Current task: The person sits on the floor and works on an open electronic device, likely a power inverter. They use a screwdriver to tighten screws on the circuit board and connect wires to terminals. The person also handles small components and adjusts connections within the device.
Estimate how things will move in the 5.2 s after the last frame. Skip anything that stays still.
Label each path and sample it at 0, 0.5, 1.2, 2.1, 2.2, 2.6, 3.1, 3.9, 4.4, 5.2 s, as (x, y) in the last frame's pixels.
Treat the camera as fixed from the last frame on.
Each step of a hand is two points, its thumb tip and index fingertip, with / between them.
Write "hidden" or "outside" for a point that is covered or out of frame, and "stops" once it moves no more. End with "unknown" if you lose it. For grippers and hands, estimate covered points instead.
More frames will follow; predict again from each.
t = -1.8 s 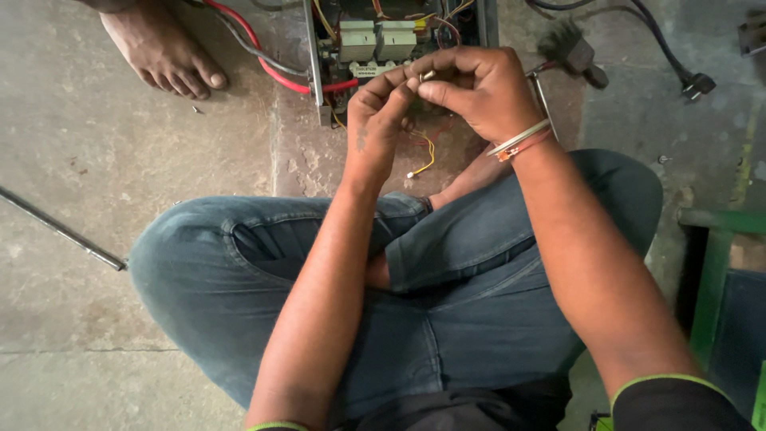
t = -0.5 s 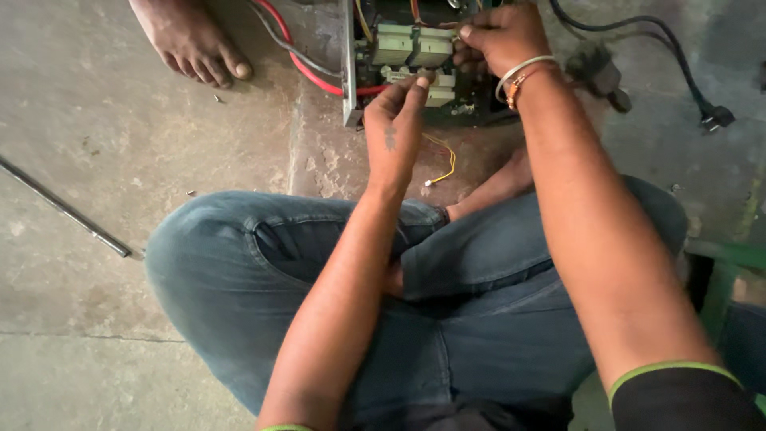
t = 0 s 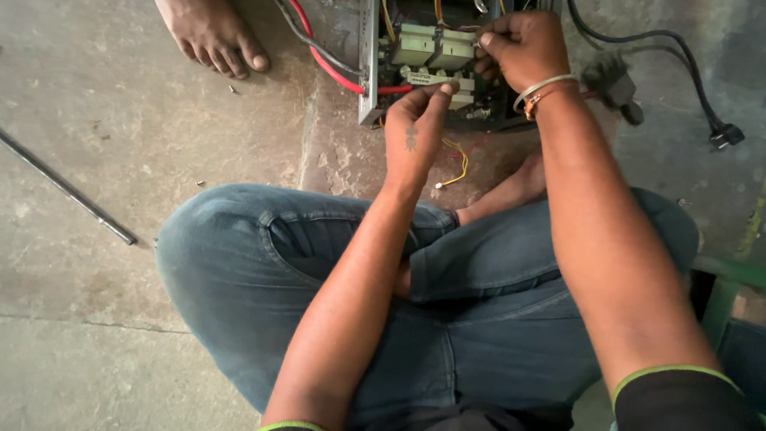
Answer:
left hand: (445, 87)/(453, 85) (468, 108)/(459, 127) (465, 113)/(456, 121) (463, 114)/(453, 120) (463, 114)/(453, 121) (462, 114)/(452, 126) (462, 114)/(452, 123) stops
right hand: (484, 36)/(480, 38) (481, 40)/(478, 41) (483, 41)/(481, 38) (481, 41)/(479, 40) (482, 39)/(480, 38) (485, 42)/(482, 39) (483, 44)/(479, 41) (477, 44)/(472, 38) (474, 40)/(470, 36) (474, 53)/(478, 42)

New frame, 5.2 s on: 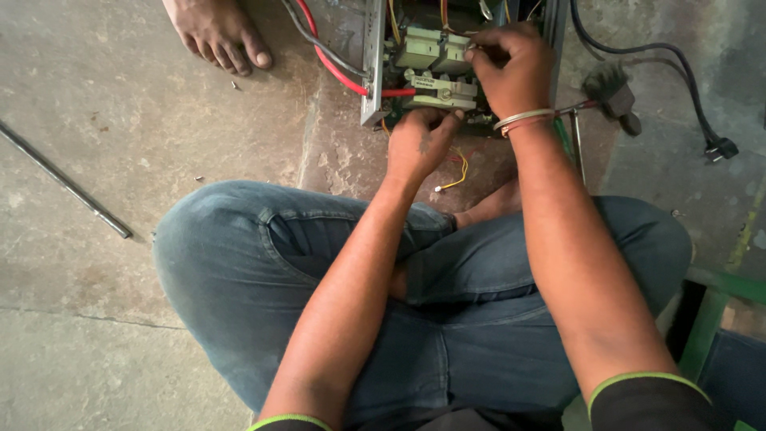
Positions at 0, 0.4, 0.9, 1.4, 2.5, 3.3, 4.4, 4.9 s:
left hand: (458, 112)/(445, 118) (457, 113)/(445, 117) (456, 113)/(446, 116) (457, 117)/(444, 121) (457, 118)/(446, 122) (454, 117)/(443, 120) (447, 72)/(466, 17) (433, 70)/(456, 42)
right hand: (474, 52)/(478, 42) (467, 49)/(471, 42) (481, 37)/(483, 26) (463, 45)/(471, 41) (460, 34)/(472, 40) (513, 1)/(508, 10) (468, 36)/(475, 30) (471, 58)/(478, 55)

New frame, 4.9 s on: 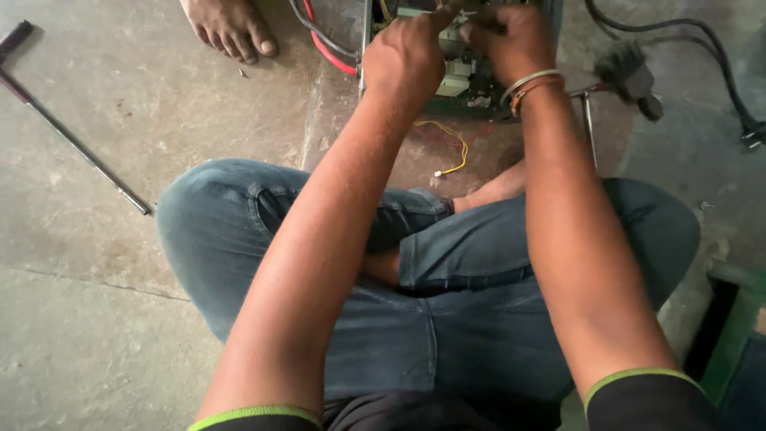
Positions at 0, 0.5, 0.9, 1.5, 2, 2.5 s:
small metal bolt: (468, 16) (469, 19) (470, 19) (471, 20) (464, 20) (453, 24)
left hand: (426, 40)/(446, 11) (422, 45)/(451, 17) (420, 48)/(457, 8) stops
right hand: (466, 29)/(472, 26) (460, 47)/(467, 41) (461, 37)/(462, 40) (493, 37)/(485, 23) (470, 20)/outside (456, 23)/(463, 12)

